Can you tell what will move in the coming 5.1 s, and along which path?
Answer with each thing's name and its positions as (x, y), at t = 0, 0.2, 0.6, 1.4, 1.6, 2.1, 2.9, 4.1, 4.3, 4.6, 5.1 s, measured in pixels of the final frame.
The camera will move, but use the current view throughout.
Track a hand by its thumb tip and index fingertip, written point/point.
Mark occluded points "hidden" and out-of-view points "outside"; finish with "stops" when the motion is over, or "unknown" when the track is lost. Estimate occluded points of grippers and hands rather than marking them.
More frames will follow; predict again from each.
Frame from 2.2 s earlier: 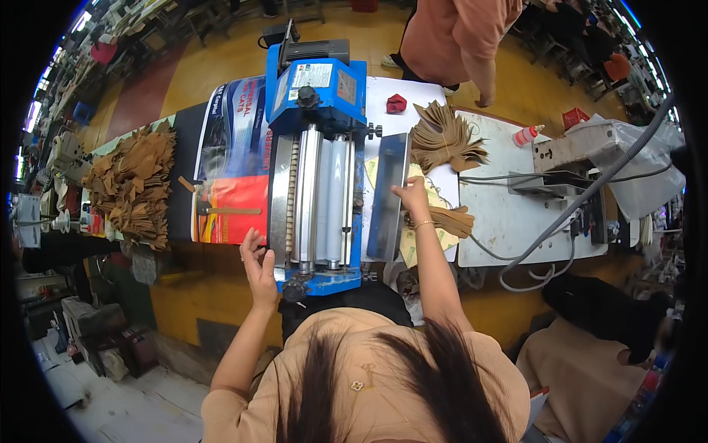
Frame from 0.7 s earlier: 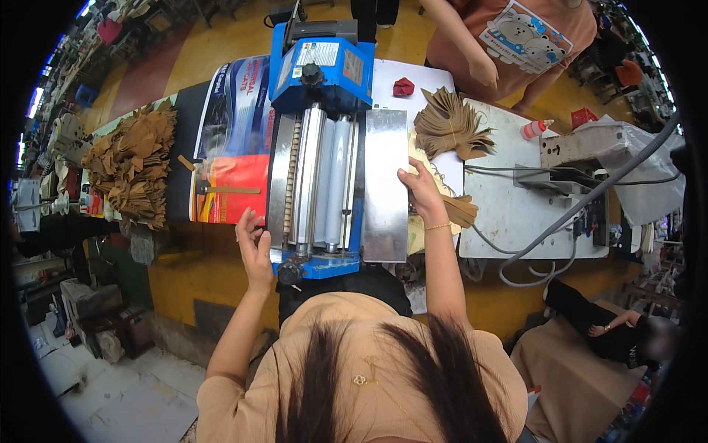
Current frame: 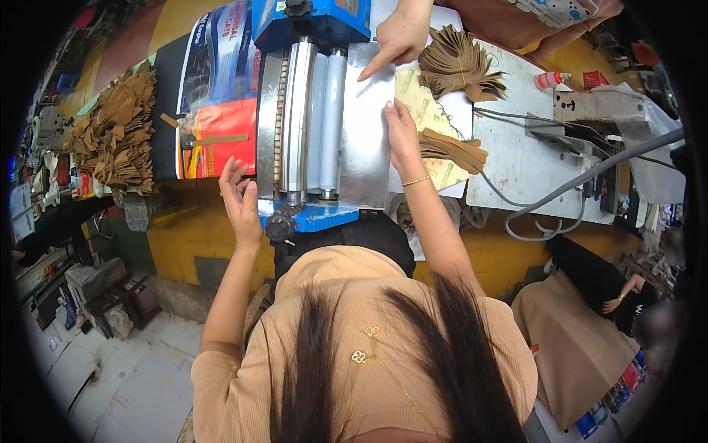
shiny metal plate: (367, 127) (355, 126) (340, 126) stops
brown leather strip: hidden hidden hidden hidden (460, 134) (362, 110) (309, 106) (215, 126) (183, 134) (218, 127) (227, 134)
left hand: (251, 183)/(233, 158) (252, 183)/(234, 158) (249, 183)/(231, 158) (245, 181)/(235, 156) (246, 159)/(249, 133) (253, 135)/(257, 114) (278, 94)/(292, 107) (208, 124)/(206, 124) (193, 136)/(195, 134) (205, 128)/(209, 123) (203, 135)/(205, 121)
right hand: (387, 102)/(391, 98) (414, 104)/(411, 96) (402, 111)/(405, 101) (451, 143)/(454, 141) (460, 141)/(465, 140) (372, 113)/(371, 111) (337, 107)/(341, 105) (402, 105)/(403, 108) (433, 133)/(438, 133) (439, 152)/(445, 151) (446, 154)/(450, 151)

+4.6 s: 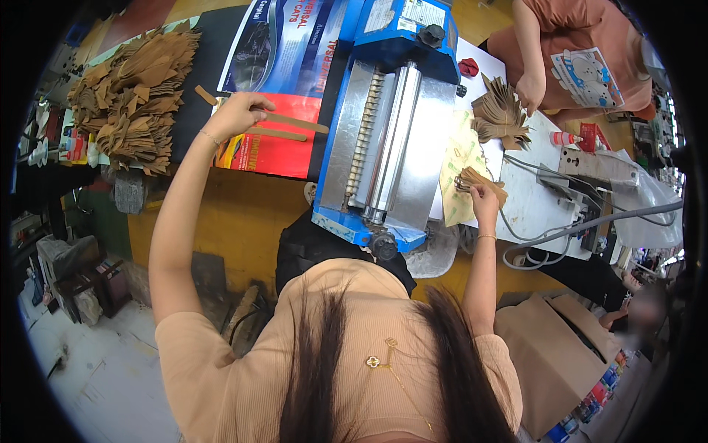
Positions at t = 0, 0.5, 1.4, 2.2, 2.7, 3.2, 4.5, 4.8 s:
brown leather strip: (290, 121) (270, 127) (273, 124) (273, 124) (273, 124) (273, 124) hidden hidden
brown leather strip: hidden hidden hidden (446, 141) (413, 126) (408, 129) (282, 128) (268, 128)
left hand: (263, 116)/(268, 112) (238, 122)/(243, 106) (332, 118)/(327, 92) (350, 115)/(356, 113) (360, 101)/(365, 115) (360, 100)/(348, 101) (242, 115)/(243, 112) (234, 118)/(234, 114)
right hand: (472, 188)/(475, 188) (476, 190)/(479, 188) (479, 183)/(482, 178) (449, 143)/(449, 138) (414, 126)/(415, 126) (435, 138)/(434, 137) (487, 184)/(488, 182) (501, 178)/(501, 175)

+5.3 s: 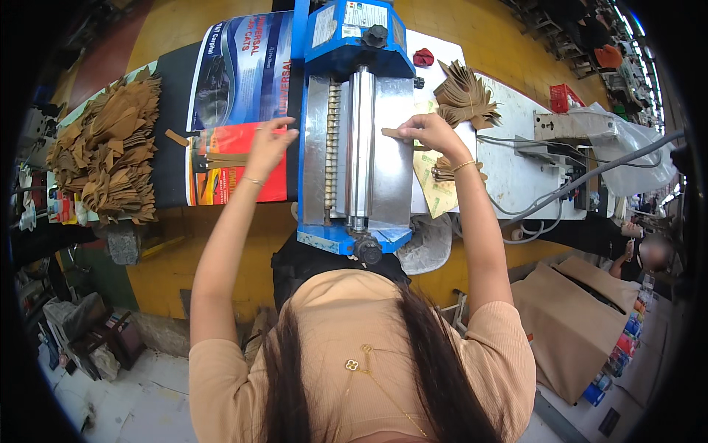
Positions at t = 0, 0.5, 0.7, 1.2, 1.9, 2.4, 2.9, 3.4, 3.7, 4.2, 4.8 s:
brown leather strip: (398, 135) (415, 128) (426, 122) (435, 127) (373, 125) (371, 131) (314, 127) (243, 113) (306, 156) (360, 141) (351, 210)
left hand: (294, 134)/(290, 122) (313, 132)/(312, 122) (310, 128)/(310, 118) (303, 128)/(303, 117) (324, 130)/(326, 130) (327, 123)/(323, 129) (281, 119)/(279, 115) (249, 115)/(247, 99) (291, 212)/(301, 202) (300, 221)/(308, 212) (336, 225)/(317, 185)
right hand: (402, 133)/(403, 133) (420, 132)/(423, 130) (426, 129)/(433, 124) (437, 128)/(433, 122) (374, 125)/(375, 128) (392, 132)/(390, 131) (381, 129)/(380, 130) (326, 115)/(309, 142) (324, 106)/(292, 122) (402, 107)/(399, 109) (380, 203)/(365, 187)

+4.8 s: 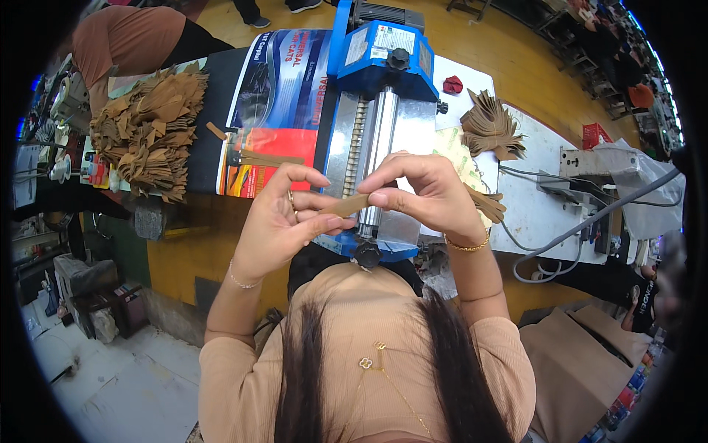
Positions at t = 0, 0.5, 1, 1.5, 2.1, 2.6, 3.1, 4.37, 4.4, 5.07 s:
brown leather strip: (347, 205) (350, 214) (356, 186) (216, 156) (283, 161) (271, 160) hidden hidden hidden hidden
left hand: (334, 218)/(323, 181) (339, 223)/(334, 174) (290, 193)/(297, 179) (216, 160)/(219, 151) (258, 153)/(259, 150) (242, 143)/(231, 128) (275, 140)/(255, 113) (301, 177)/(275, 149) stops
right hand: (371, 200)/(360, 184) (359, 211)/(370, 202) (447, 174)/(435, 156) (453, 145)/(435, 148) (488, 176)/(477, 175) (503, 201)/(503, 198) (466, 207)/(467, 190) (472, 195)/(475, 189) (471, 197)/(474, 190) (465, 192)/(465, 188)

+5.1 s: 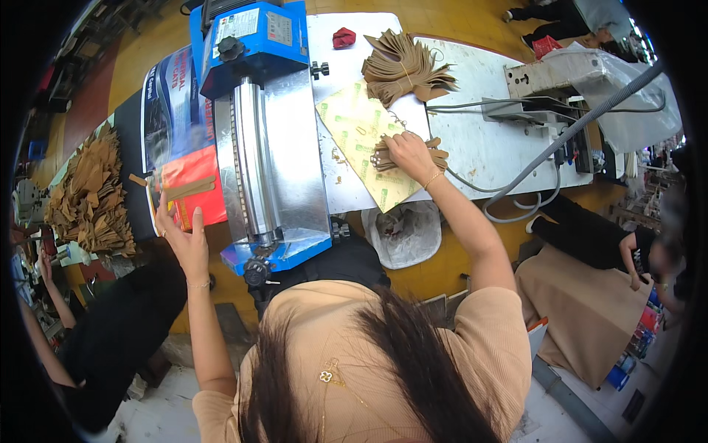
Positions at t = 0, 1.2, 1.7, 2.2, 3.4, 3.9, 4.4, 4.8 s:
small bunch of brown leather strips: (407, 148) (487, 149) (383, 133) (385, 133) hidden hidden (376, 137) (376, 137)
brown leather strip: hidden hidden hidden hidden (288, 131) (252, 144) (211, 156) (155, 182)
left hand: (196, 208)/(165, 193) (206, 209)/(175, 191) (195, 238)/(163, 226) (207, 207)/(178, 191) (243, 131)/(253, 144) (220, 143)/(214, 147) (176, 162)/(173, 165) (155, 179)/(150, 171)
right hand: (394, 149)/(392, 145) (486, 127)/(475, 124) (373, 132)/(370, 127) (375, 139)/(377, 133) (289, 131)/(294, 130) (305, 133)/(307, 129) (384, 121)/(386, 119) (385, 135)/(386, 130)

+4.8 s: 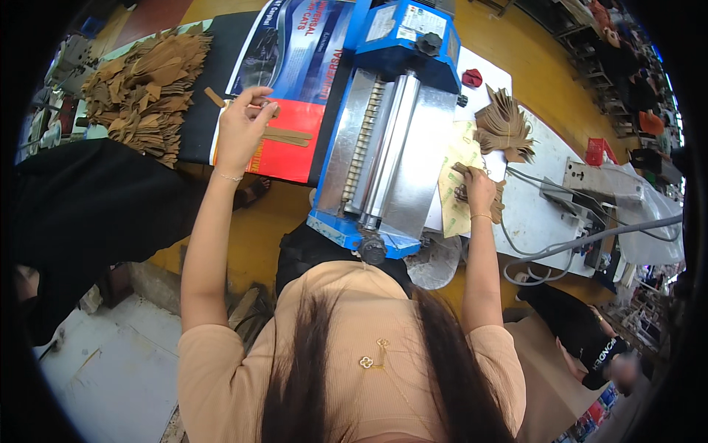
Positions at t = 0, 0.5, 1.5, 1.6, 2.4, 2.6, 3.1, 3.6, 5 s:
brown leather strip: (270, 109) (275, 131) hidden hidden hidden hidden hidden hidden hidden
brown leather strip: hidden hidden (433, 146) (423, 141) (385, 133) (365, 131) (308, 110) (291, 120) hidden
left hand: (273, 106)/(269, 95) (241, 127)/(239, 120) (341, 120)/(344, 112) (351, 121)/(353, 116) (356, 107)/(356, 118) (338, 110)/(339, 109) (289, 97)/(288, 86) (264, 111)/(264, 99) (365, 119)/(364, 118)
right hand: (468, 174)/(470, 170) (471, 182)/(474, 175) (442, 146)/(443, 149) (432, 141)/(433, 142) (431, 145)/(430, 142) (456, 148)/(455, 147) (471, 179)/(473, 174) (491, 178)/(491, 173) (441, 150)/(440, 150)

